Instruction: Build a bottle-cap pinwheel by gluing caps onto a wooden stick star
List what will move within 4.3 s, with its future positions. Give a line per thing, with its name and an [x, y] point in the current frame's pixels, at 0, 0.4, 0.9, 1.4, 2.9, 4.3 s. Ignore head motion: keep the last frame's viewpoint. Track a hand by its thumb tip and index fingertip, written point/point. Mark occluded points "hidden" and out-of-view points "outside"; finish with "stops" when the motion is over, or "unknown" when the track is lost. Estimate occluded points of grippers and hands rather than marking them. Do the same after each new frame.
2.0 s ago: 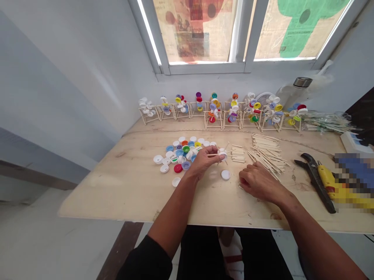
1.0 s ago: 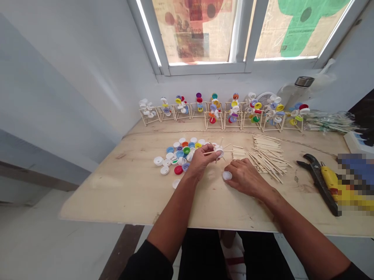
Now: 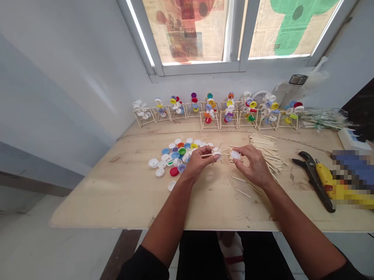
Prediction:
wooden stick star with white hub: [216, 153] [216, 154] [219, 158] [219, 160] [214, 160] [212, 162]
white bottle cap: [236, 156] [233, 157] [231, 160] [230, 163] [226, 168] [224, 171]
left hand: [220, 158]/[215, 156] [221, 158]/[216, 155] [223, 164]/[220, 159] [221, 166]/[219, 162] [216, 163]/[214, 160] [211, 156]/[205, 150]
right hand: [235, 160]/[232, 152] [233, 162]/[230, 155] [230, 164]/[227, 158] [228, 168]/[225, 162] [225, 173]/[223, 167] [224, 174]/[224, 170]

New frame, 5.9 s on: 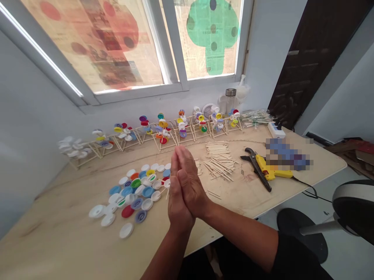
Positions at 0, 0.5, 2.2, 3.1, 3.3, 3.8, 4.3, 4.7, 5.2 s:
left hand: [172, 176]/[177, 155] [133, 169]/[144, 148] [164, 179]/[185, 167] [157, 208]/[161, 204] [137, 224]/[137, 218] [133, 226]/[129, 216] [137, 234]/[132, 219] [145, 233]/[147, 222] [165, 192]/[165, 188]
right hand: [178, 173]/[176, 149] [134, 219]/[138, 175] unknown

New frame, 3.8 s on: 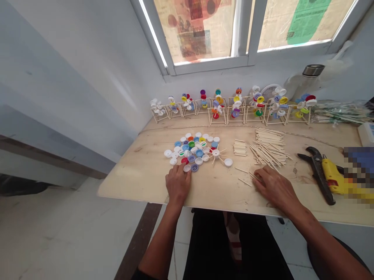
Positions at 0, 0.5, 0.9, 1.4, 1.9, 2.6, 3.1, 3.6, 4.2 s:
wooden stick star with white hub: [216, 153] [216, 153] [216, 153] [216, 153] [216, 153] [227, 161] [225, 165] [214, 163] [212, 165]
left hand: [188, 171]/[186, 163] [190, 177]/[188, 166] [196, 179]/[198, 173] [213, 158]/[213, 155] [215, 157]/[215, 152] [226, 169]/[223, 158] [223, 171]/[221, 162] [216, 168]/[211, 161] [215, 169]/[210, 163]
right hand: [257, 179]/[256, 178] [256, 179]/[256, 178] [258, 178]/[258, 180] [258, 179]/[260, 181] [251, 170]/[250, 170] [230, 162]/[230, 162] [226, 171]/[228, 165] [243, 163]/[242, 160] [231, 165]/[230, 162]

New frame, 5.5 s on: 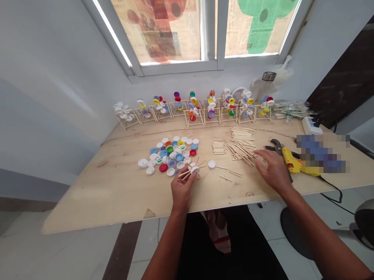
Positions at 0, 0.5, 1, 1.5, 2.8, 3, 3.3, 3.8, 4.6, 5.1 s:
wooden stick star with white hub: [194, 169] [193, 169] [193, 169] [192, 169] [195, 145] stops
yellow hot glue gun: [292, 162] [291, 161] [293, 160] [293, 163] [224, 153] [224, 153] [222, 152] stops
left hand: [196, 173]/[190, 167] [196, 173]/[190, 166] [196, 173]/[190, 167] [195, 174]/[189, 167] [198, 150]/[193, 147] [197, 149]/[192, 146] [195, 149]/[191, 145] [196, 150]/[192, 146] stops
right hand: [256, 161]/[253, 154] [301, 169]/[293, 159] [298, 168]/[296, 162] [280, 172]/[280, 163] [219, 159]/[220, 159] [218, 159]/[220, 159] [216, 158]/[218, 158] [215, 157]/[217, 154] [215, 157]/[217, 155] [216, 157]/[218, 157]

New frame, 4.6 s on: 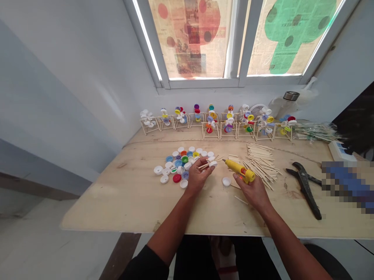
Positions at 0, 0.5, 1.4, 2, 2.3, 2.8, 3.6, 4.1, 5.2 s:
white bottle cap: [226, 181] [226, 181] [226, 181] [226, 181] [226, 181] [226, 181] [226, 181] [226, 181] [230, 163]
yellow hot glue gun: [240, 170] [241, 169] [241, 169] [243, 171] [251, 173] [282, 180] [316, 189] [316, 188] [310, 188]
right hand: [234, 176]/[234, 174] [234, 176]/[235, 176] [235, 174]/[236, 174] [237, 175]/[241, 180] [245, 179]/[250, 183] [284, 183]/[278, 176] [324, 193]/[315, 183] [307, 189]/[300, 177] [232, 168]/[229, 160]

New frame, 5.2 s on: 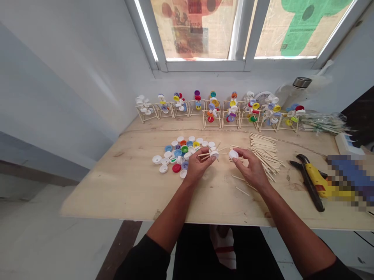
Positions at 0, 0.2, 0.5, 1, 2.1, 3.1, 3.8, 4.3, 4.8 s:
wooden stick star with white hub: [214, 152] [215, 153] [215, 154] [216, 154] [217, 156] [217, 157] [194, 147] [196, 147] [211, 156]
white bottle cap: [233, 154] [232, 154] [229, 154] [229, 155] [231, 158] [229, 158] [207, 141] [209, 143] [225, 158]
red bottle cap: hidden hidden hidden hidden hidden hidden [208, 157] [211, 160] [222, 173]
left hand: [217, 158]/[212, 152] [217, 159]/[212, 153] [218, 159]/[213, 153] [218, 160]/[214, 153] [218, 160]/[216, 154] [218, 160]/[217, 156] [195, 147]/[196, 147] [197, 149]/[196, 146] [211, 159]/[208, 154]
right hand: [235, 159]/[232, 151] [233, 158]/[230, 150] [230, 159]/[227, 151] [230, 158]/[227, 153] [229, 159]/[230, 160] [229, 160]/[228, 161] [229, 158]/[228, 152] [213, 160]/[213, 163] [230, 177]/[228, 176]

